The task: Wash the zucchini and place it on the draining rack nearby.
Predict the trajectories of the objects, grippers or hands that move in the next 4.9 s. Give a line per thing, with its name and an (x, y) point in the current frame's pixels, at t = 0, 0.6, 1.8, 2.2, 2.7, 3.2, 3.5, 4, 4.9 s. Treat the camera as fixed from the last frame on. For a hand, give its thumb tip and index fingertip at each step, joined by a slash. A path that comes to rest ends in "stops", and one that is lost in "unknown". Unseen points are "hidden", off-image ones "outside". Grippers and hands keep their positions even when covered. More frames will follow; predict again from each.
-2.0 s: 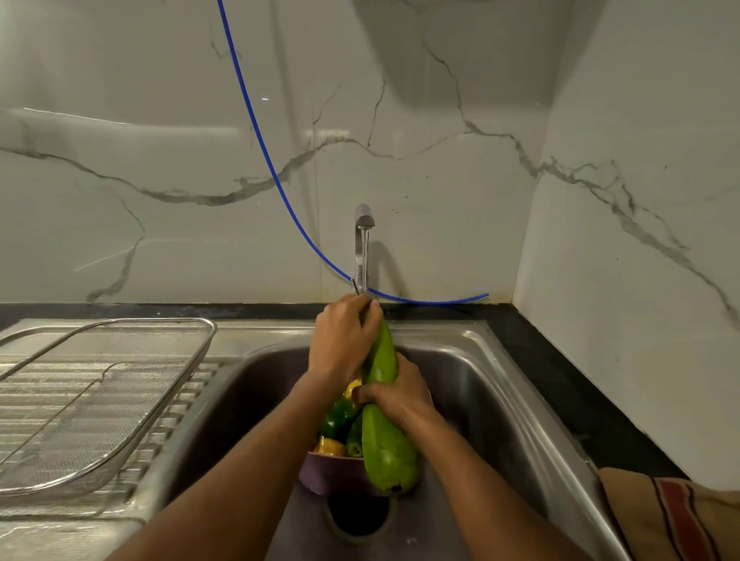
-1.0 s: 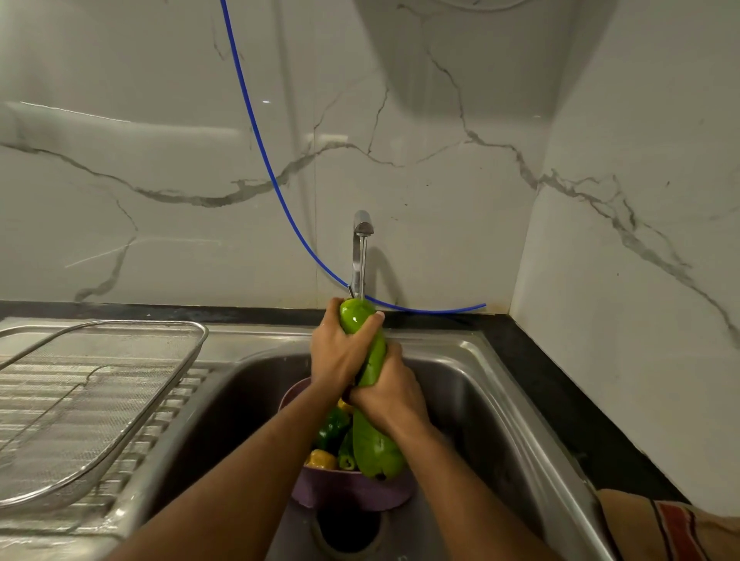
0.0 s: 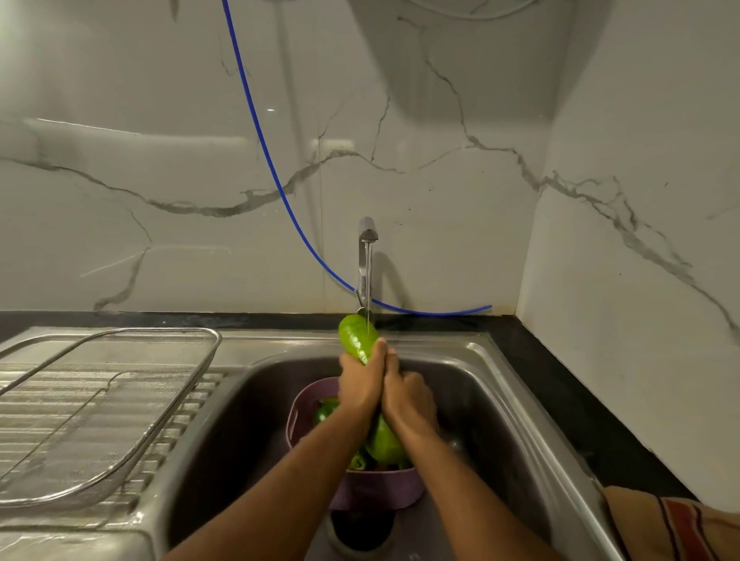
long light green zucchini: (375, 391) (377, 382) (348, 336) (350, 344) (371, 343) (384, 353) (382, 344) (392, 350) (362, 402)
left hand: (384, 334)/(373, 357) (365, 335)/(361, 333) (312, 390)/(334, 390) (337, 405)/(370, 409) (325, 375)/(343, 388) (351, 303)/(336, 291) (373, 282)/(353, 268) (370, 296)/(353, 281) (305, 367)/(294, 397)
right hand: (398, 346)/(387, 381) (399, 340)/(388, 372) (362, 318)/(410, 281) (339, 300)/(373, 280) (393, 324)/(429, 303) (420, 368)/(390, 407) (417, 369)/(383, 411) (430, 368)/(398, 406) (406, 351)/(421, 394)

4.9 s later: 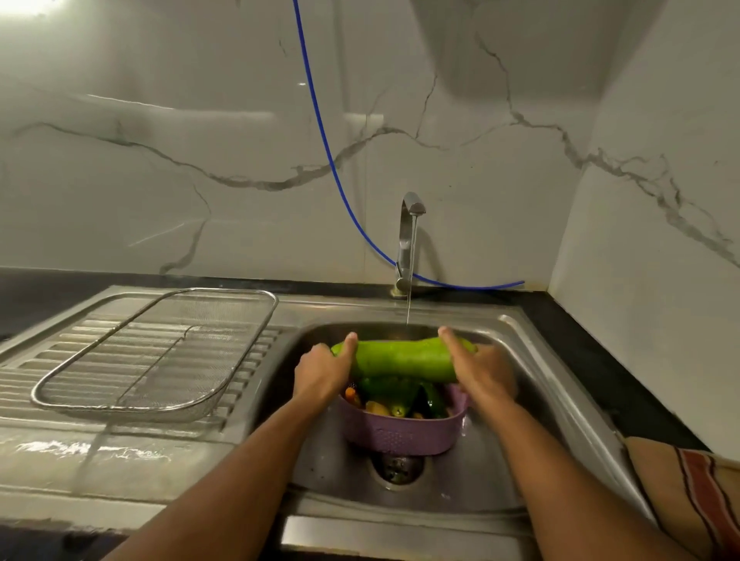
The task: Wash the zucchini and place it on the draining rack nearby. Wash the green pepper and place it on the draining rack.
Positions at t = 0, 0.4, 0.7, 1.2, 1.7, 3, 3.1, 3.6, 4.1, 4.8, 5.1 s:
long light green zucchini: (402, 359) (407, 311) (404, 327) (420, 360) (385, 303) (169, 340) (175, 341) (159, 340) (157, 342) (146, 345) (146, 345)
left hand: (353, 326)/(341, 352) (338, 299)/(333, 326) (345, 308)/(337, 333) (403, 374)/(390, 333) (375, 339)/(362, 307) (180, 338)/(147, 326) (187, 345)/(150, 331) (163, 343)/(137, 331) (195, 336)/(161, 305) (405, 390)/(382, 366) (396, 391)/(374, 372)
right hand: (444, 315)/(455, 356) (472, 288)/(466, 317) (460, 296)/(459, 326) (452, 317)/(471, 343) (443, 271)/(438, 286) (415, 378)/(415, 365) (414, 376)/(414, 365) (411, 380)/(413, 368) (415, 379)/(417, 368) (418, 372)/(419, 369) (417, 370)/(421, 369)

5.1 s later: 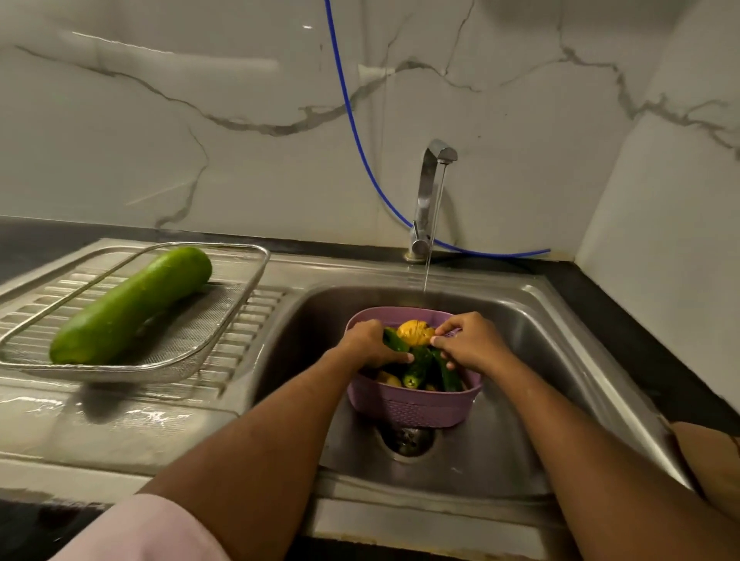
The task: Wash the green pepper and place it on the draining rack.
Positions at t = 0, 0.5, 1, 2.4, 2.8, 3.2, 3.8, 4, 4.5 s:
green bell pepper: (387, 346) (387, 341) (418, 311) (416, 312) (412, 314) (416, 309) (424, 310) (418, 305) (417, 305)
left hand: (406, 361)/(382, 340) (401, 359)/(384, 331) (421, 339)/(415, 283) (418, 340)/(416, 290) (417, 340)/(414, 296) (422, 336)/(416, 299) (421, 309)/(428, 300) (408, 293)/(414, 298) (407, 288)/(413, 297)
right hand: (430, 340)/(434, 339) (423, 336)/(425, 335) (418, 293)/(422, 277) (429, 284)/(426, 286) (421, 290)/(421, 288) (421, 290)/(425, 282) (435, 281)/(431, 289) (417, 296)/(432, 277) (421, 293)/(431, 273)

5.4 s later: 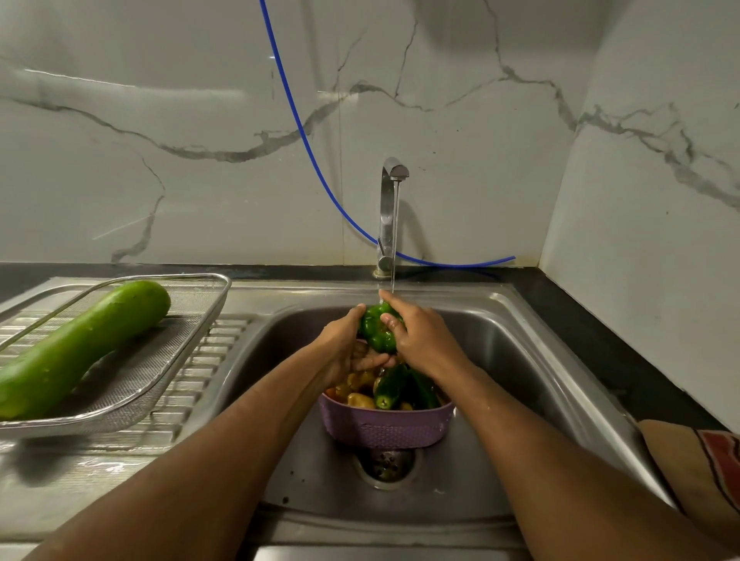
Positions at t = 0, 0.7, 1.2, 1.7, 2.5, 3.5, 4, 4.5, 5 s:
green bell pepper: (379, 329) (384, 315) (382, 322) (392, 326) (389, 323) (382, 318) (381, 326) (392, 323) (394, 323)
left hand: (367, 307)/(379, 336) (375, 308)/(382, 302) (372, 305)/(379, 296) (386, 312)/(389, 294) (381, 306)/(384, 292) (363, 294)/(379, 298) (360, 294)/(376, 297) (380, 305)/(385, 285) (378, 305)/(387, 288)
right hand: (385, 315)/(383, 285) (389, 295)/(395, 284) (383, 299)/(386, 285) (399, 296)/(400, 292) (396, 292)/(395, 294) (388, 289)/(390, 285) (384, 299)/(389, 296) (399, 290)/(401, 298) (396, 287)/(403, 292)

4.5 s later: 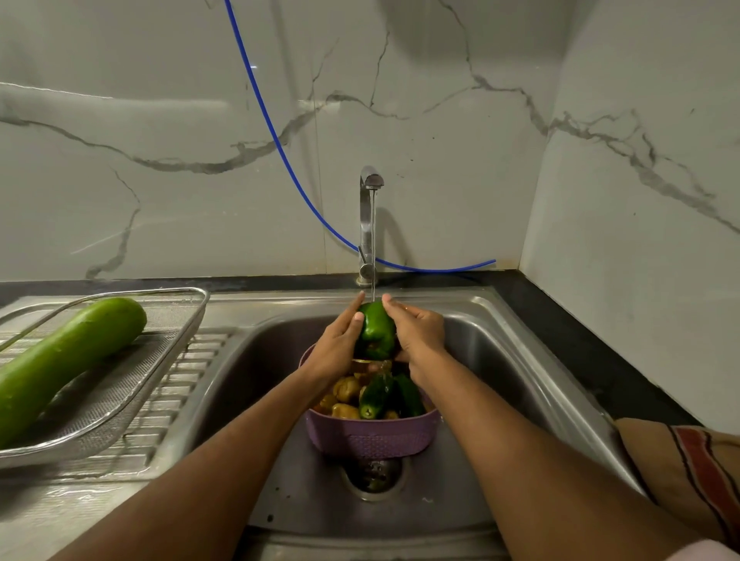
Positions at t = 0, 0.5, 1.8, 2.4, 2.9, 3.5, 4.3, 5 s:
green bell pepper: (375, 331) (376, 331) (369, 332) (358, 336) (363, 335) (359, 316) (366, 322) (367, 321)
left hand: (361, 314)/(367, 293) (359, 313)/(368, 296) (354, 316)/(360, 304) (344, 319)/(364, 325) (345, 323)/(360, 332) (340, 310)/(359, 311) (344, 310)/(362, 324) (351, 307)/(367, 307)
right hand: (380, 298)/(383, 306) (377, 295)/(385, 299) (379, 299)/(374, 306) (361, 305)/(364, 293) (364, 322)/(364, 299) (363, 305)/(370, 288) (379, 300)/(373, 302) (374, 304)/(382, 287)

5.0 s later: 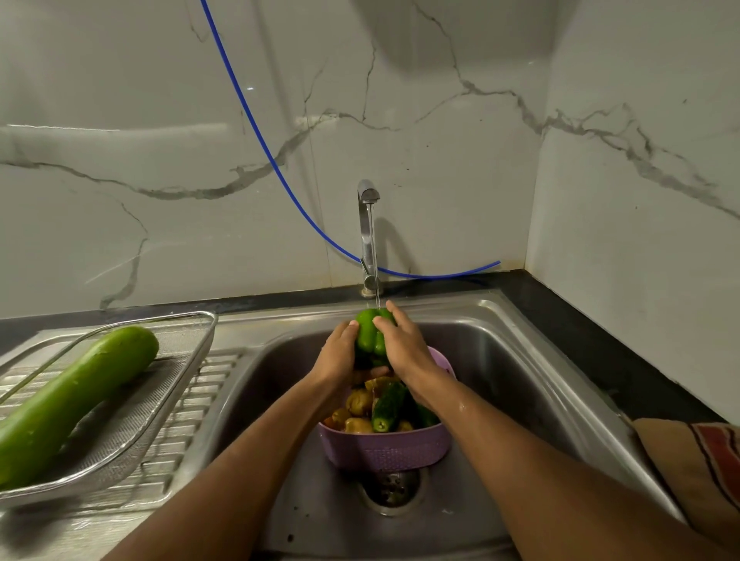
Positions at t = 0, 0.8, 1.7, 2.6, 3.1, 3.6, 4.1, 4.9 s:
green bell pepper: (373, 333) (387, 337) (391, 341) (400, 342) (399, 342) (393, 342) (374, 352) (372, 346)
left hand: (357, 321)/(373, 320) (373, 335)/(375, 303) (384, 357)/(376, 307) (391, 395)/(384, 323) (385, 398)/(389, 324) (382, 383)/(391, 321) (361, 352)/(361, 318) (375, 343)/(361, 318)
right hand: (380, 315)/(387, 298) (387, 315)/(395, 305) (392, 318)/(392, 324) (400, 316)/(411, 327) (394, 320)/(408, 331) (397, 314)/(399, 329) (379, 324)/(381, 325) (381, 322)/(376, 312)

